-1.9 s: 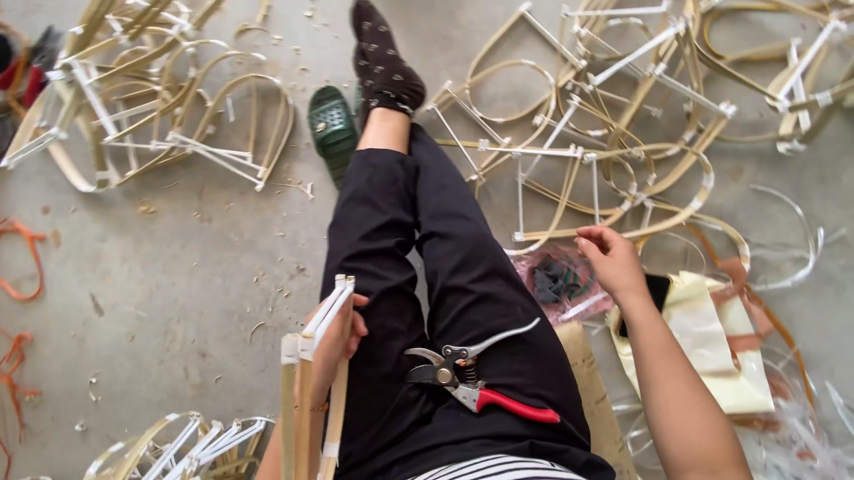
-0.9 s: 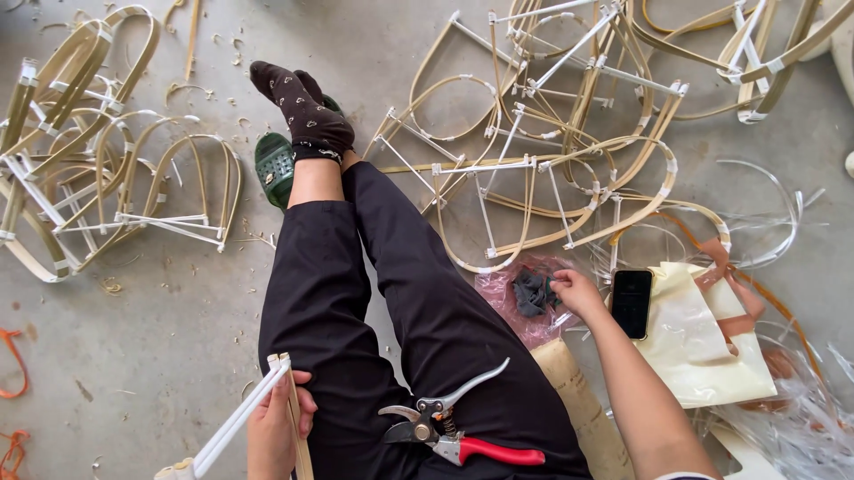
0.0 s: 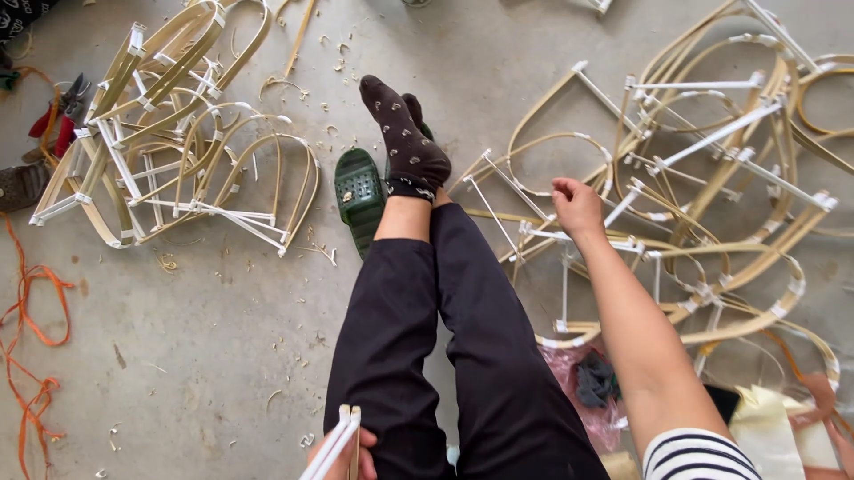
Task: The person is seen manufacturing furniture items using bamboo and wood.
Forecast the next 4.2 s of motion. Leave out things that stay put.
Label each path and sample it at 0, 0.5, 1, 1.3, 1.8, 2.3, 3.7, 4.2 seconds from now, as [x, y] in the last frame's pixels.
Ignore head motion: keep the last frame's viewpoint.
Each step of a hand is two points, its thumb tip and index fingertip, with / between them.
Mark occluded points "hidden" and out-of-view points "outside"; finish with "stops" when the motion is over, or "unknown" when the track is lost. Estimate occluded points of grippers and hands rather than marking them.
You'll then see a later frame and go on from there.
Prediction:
U-shaped bamboo frame with white crossbar: hidden hidden [371, 420] [393, 427] [401, 435] [392, 445] [377, 464] outside
right hand: [555, 193]/[555, 183] [537, 181]/[547, 183] [543, 206]/[544, 223] [574, 265]/[567, 260] unknown

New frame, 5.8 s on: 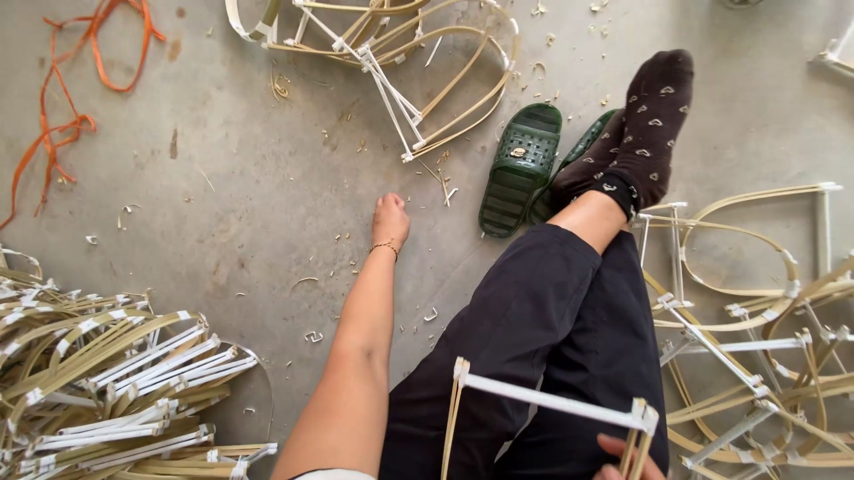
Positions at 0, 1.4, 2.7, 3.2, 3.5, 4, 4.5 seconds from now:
U-shaped bamboo frame with white crossbar: [550, 420] [590, 459] outside outside [389, 453] [496, 477] [558, 471]
red-handled pruning shears: outside outside outside outside outside [742, 461] outside
black smartphone: hidden outside outside outside outside outside [704, 473]
left hand: [403, 202]/[400, 200] outside [474, 426]/[503, 406] [467, 405]/[487, 399] [481, 399]/[501, 408] [517, 404]/[518, 403] [550, 414]/[544, 395]
right hand: [609, 459]/[613, 433] outside outside outside outside [686, 435]/[731, 432] [674, 452]/outside

